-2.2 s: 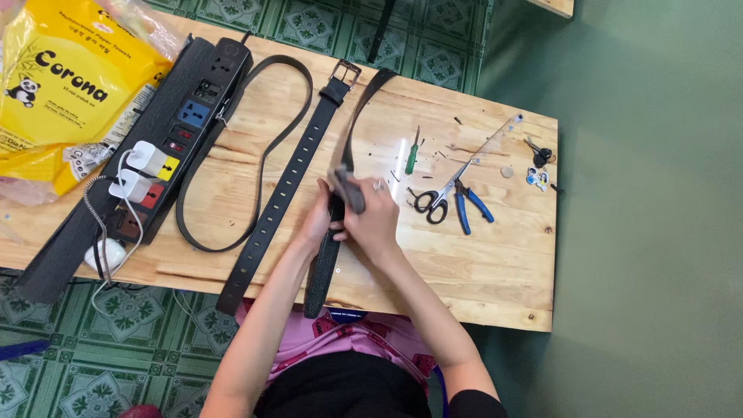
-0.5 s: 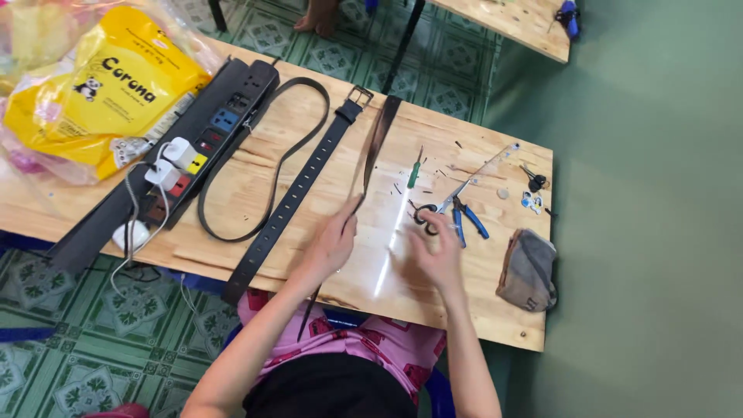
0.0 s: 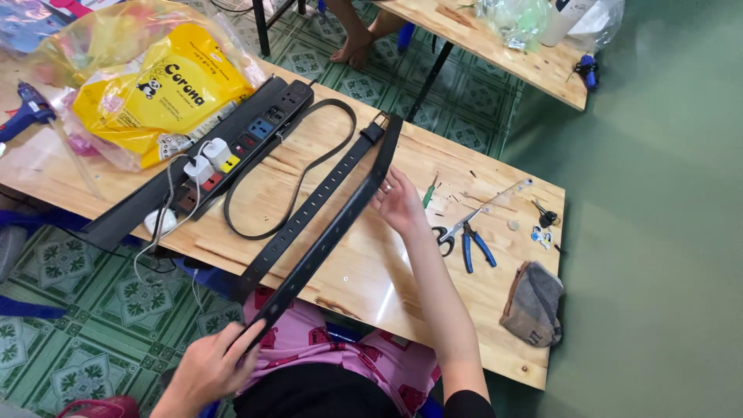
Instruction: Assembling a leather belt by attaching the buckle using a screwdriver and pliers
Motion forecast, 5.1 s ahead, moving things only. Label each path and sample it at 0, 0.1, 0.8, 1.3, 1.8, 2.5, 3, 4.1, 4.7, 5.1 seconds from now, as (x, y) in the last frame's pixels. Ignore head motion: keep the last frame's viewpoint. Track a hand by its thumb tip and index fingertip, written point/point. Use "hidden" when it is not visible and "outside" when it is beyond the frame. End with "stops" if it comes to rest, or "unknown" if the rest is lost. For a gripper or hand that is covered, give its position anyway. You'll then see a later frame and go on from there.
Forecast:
black leather belt strap: (339, 226) (333, 237) (348, 239) (357, 253) (363, 242) (365, 227) (361, 229) (363, 230) (362, 233) (358, 236)
metal belt buckle with leather loop: hidden hidden hidden (439, 183) (433, 174) (413, 165) (412, 168) (415, 177) stops
green-handled screwdriver: (431, 192) (431, 192) (431, 192) (431, 192) (431, 192) (431, 192) (431, 192) (427, 218) stops
left hand: (257, 347)/(261, 322) (235, 360)/(233, 336) (159, 352)/(159, 339) (283, 270)/(286, 253) (420, 209)/(422, 197) (397, 170)/(407, 175) (402, 173)/(409, 177) (410, 183)/(412, 186) (415, 191)/(416, 188) (414, 190)/(417, 187)
right hand: (389, 167)/(378, 169) (385, 162)/(378, 166) (418, 148)/(421, 133) (420, 195)/(415, 177) (417, 194)/(425, 184) (468, 215)/(469, 210) (421, 199)/(423, 198) (427, 212)/(424, 202) stops

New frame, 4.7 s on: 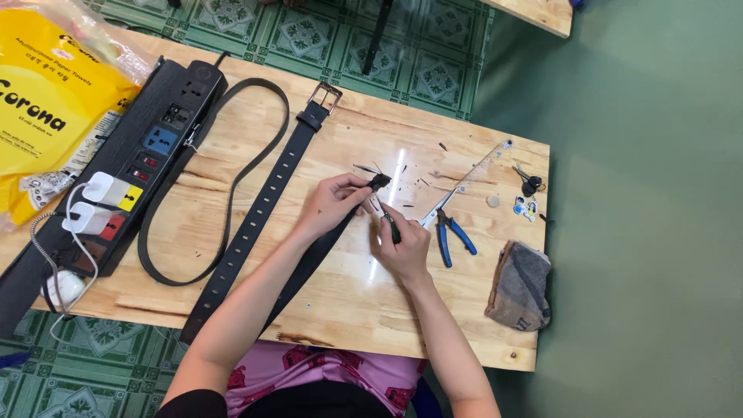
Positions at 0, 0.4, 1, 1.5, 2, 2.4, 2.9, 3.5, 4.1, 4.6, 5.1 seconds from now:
right hand: (385, 219)/(381, 208) (384, 218)/(382, 207) (391, 217)/(401, 200) (393, 219)/(399, 206) (400, 220)/(395, 213) (394, 216)/(394, 209) (391, 217)/(402, 214) (386, 225)/(382, 218) (387, 222)/(395, 210) (390, 219)/(394, 211) (386, 220)/(388, 214)

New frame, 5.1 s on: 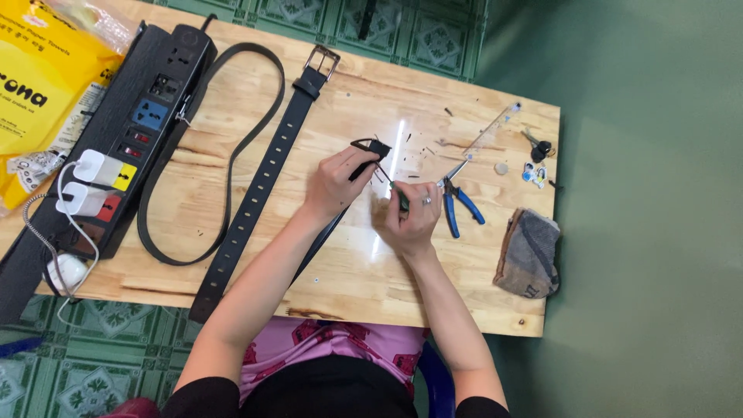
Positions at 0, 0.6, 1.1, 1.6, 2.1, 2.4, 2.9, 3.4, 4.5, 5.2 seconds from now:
right hand: (394, 189)/(395, 182) (394, 189)/(395, 182) (398, 189)/(399, 180) (402, 187)/(404, 180) (393, 187)/(400, 180) (404, 195)/(409, 174) (398, 194)/(405, 175) (396, 198)/(416, 175) (400, 193)/(404, 182) (400, 190)/(404, 180)

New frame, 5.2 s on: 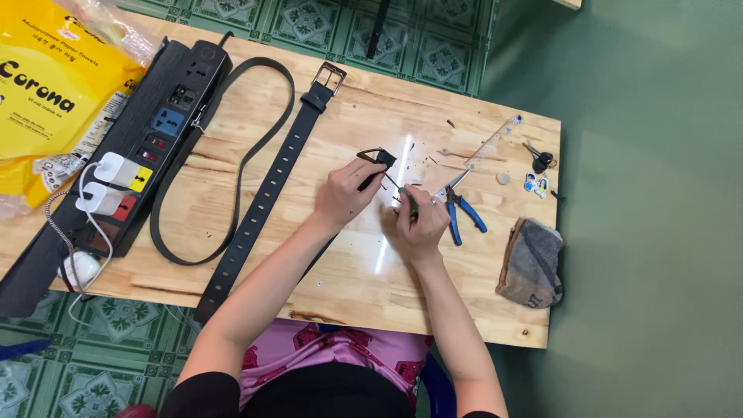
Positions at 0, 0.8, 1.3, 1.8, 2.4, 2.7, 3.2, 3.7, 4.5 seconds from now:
green-handled screwdriver: (404, 193) (401, 195) (404, 195) (420, 195) (421, 183) (452, 198) (441, 194) (406, 195) (409, 196)
left hand: (381, 172)/(385, 170) (381, 172)/(385, 172) (381, 174)/(385, 172) (377, 167)/(379, 165) (368, 161)/(360, 166) (365, 163)/(359, 164) (369, 160)/(366, 162) (370, 164)/(360, 168) (387, 180)/(386, 178)
right hand: (403, 195)/(406, 185) (402, 195)/(403, 184) (399, 198)/(410, 184) (423, 193)/(422, 192) (423, 187)/(418, 188) (448, 188)/(452, 190) (433, 191)/(427, 186) (398, 195)/(388, 192) (402, 193)/(394, 188)

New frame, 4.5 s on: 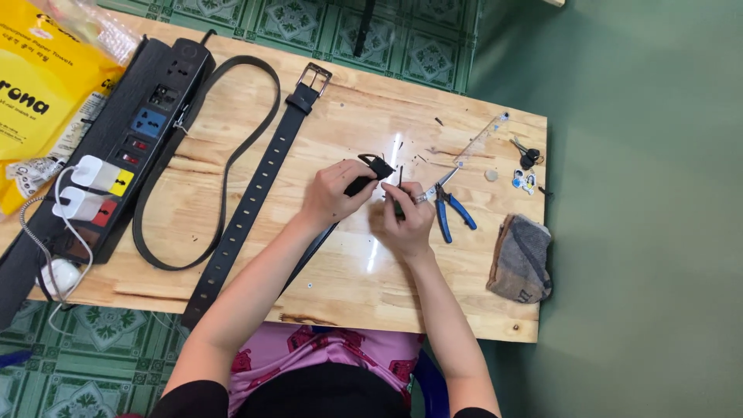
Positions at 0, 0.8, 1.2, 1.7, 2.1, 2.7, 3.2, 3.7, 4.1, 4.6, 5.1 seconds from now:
green-handled screwdriver: (398, 195) (400, 194) (403, 194) (404, 194) (458, 192) (466, 200) (473, 198) (467, 196) (461, 199) (466, 190) (466, 190)
right hand: (391, 191)/(382, 187) (383, 189)/(387, 189) (383, 187)/(386, 189) (387, 188)/(389, 188) (441, 188)/(443, 188) (450, 202)/(451, 199) (462, 198)/(456, 198) (451, 207)/(448, 202) (450, 208)/(450, 205) (448, 197)/(448, 195) (449, 196)/(449, 195)

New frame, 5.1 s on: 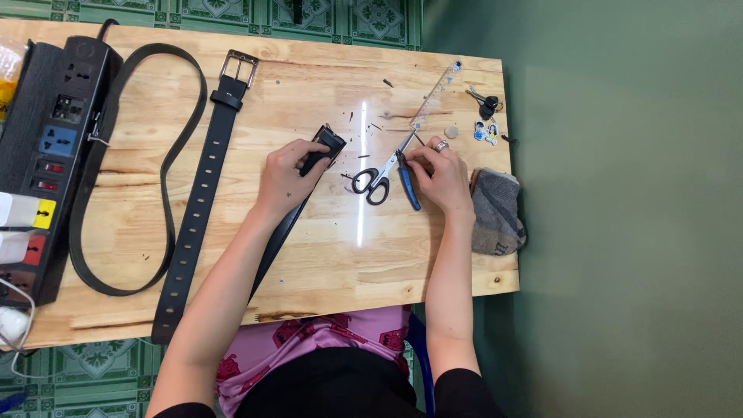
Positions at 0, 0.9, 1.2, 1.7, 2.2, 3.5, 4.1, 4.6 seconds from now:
metal belt buckle with leather loop: (330, 139) (332, 142) (337, 151) (350, 167) (356, 167) (354, 166) (335, 172) (345, 173)
green-handled screwdriver: (426, 151) (379, 155) (370, 157) (368, 160) (377, 158) (379, 164) (361, 166) (359, 169)
left hand: (325, 160)/(329, 150) (323, 168)/(313, 130) (331, 171)/(333, 153) (335, 184)/(339, 170) (340, 193)/(334, 162) (331, 172)/(329, 160) (325, 155)/(322, 144) (337, 172)/(334, 153)
right hand: (410, 161)/(409, 160) (366, 164)/(361, 157) (340, 170)/(349, 149) (347, 172)/(348, 166) (356, 166)/(365, 164) (370, 164)/(364, 166) (350, 176)/(338, 160) (339, 177)/(336, 169)

